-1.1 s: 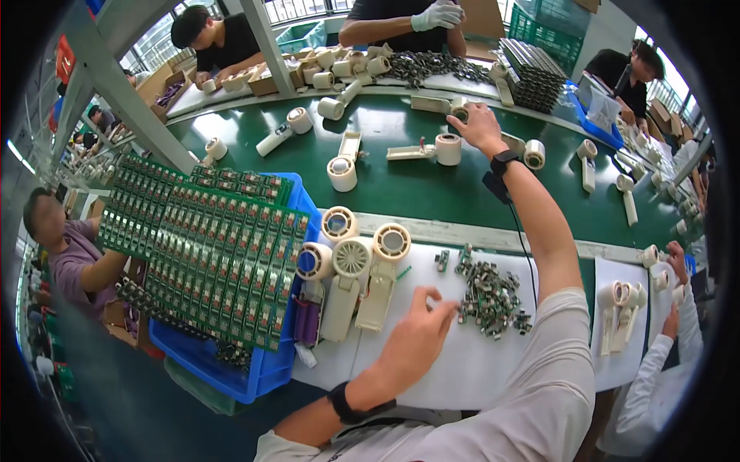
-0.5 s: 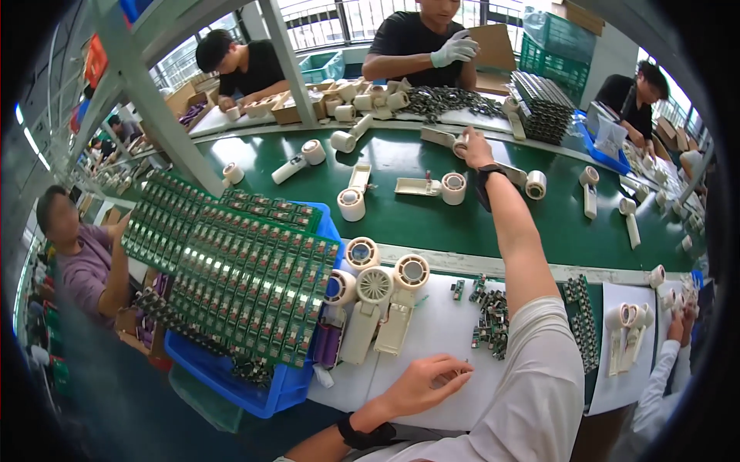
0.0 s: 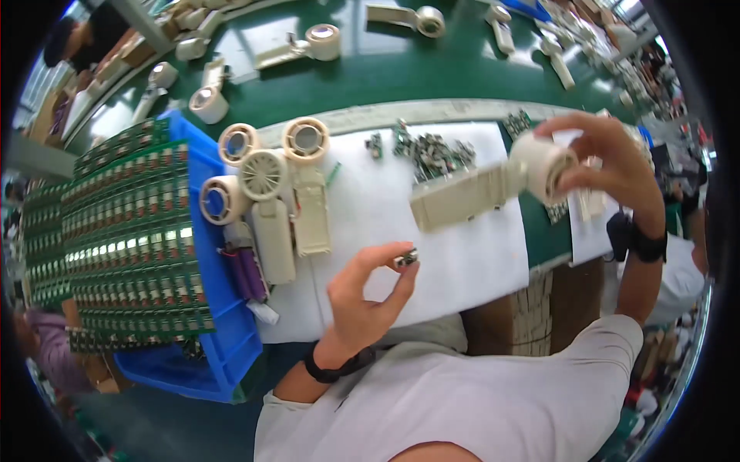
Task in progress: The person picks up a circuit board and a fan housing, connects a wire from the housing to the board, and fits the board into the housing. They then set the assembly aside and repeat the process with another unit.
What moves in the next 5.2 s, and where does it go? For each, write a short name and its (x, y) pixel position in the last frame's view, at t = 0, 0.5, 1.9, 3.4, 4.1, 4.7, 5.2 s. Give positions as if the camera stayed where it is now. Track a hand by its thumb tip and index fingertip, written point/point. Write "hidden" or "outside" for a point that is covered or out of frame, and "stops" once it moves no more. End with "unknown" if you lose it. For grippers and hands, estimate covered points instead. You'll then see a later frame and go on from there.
cream fan housing: (503, 184) (477, 288) (474, 289) (474, 294) (472, 298) (477, 297) (477, 287)
small green circuit board: (406, 258) (444, 325) (448, 275) (458, 277) (467, 284) (469, 286) (468, 291)
left hand: (413, 270)/(411, 245) (434, 331)/(456, 322) (441, 287)/(451, 262) (445, 290)/(462, 266) (442, 290)/(466, 273) (448, 297)/(469, 279) (445, 273)/(449, 235)
right hand: (559, 191)/(538, 138) (486, 299)/(496, 270) (464, 291)/(462, 277) (479, 293)/(474, 286) (478, 289)/(479, 279) (468, 295)/(472, 290) (504, 275)/(513, 243)

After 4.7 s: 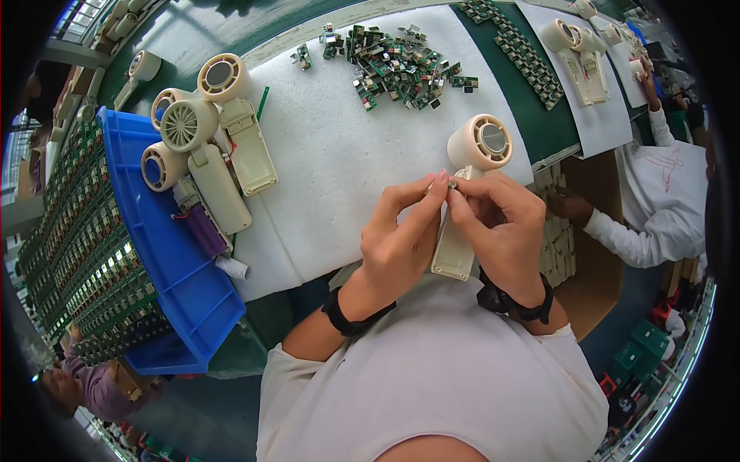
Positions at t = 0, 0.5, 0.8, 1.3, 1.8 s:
cream fan housing: (465, 196) (459, 182) (377, 20) outside outside
small green circuit board: (302, 57) (302, 57) (302, 57) (324, 73) (402, 137)
left hand: (432, 203)/(446, 175) (415, 172)/(405, 124) (337, 92)/(303, 53) (330, 84)/(321, 65) (391, 154)/(398, 128)
right hand: (453, 196)/(456, 188) (494, 164)/(491, 117) (399, 4)/outside outside outside

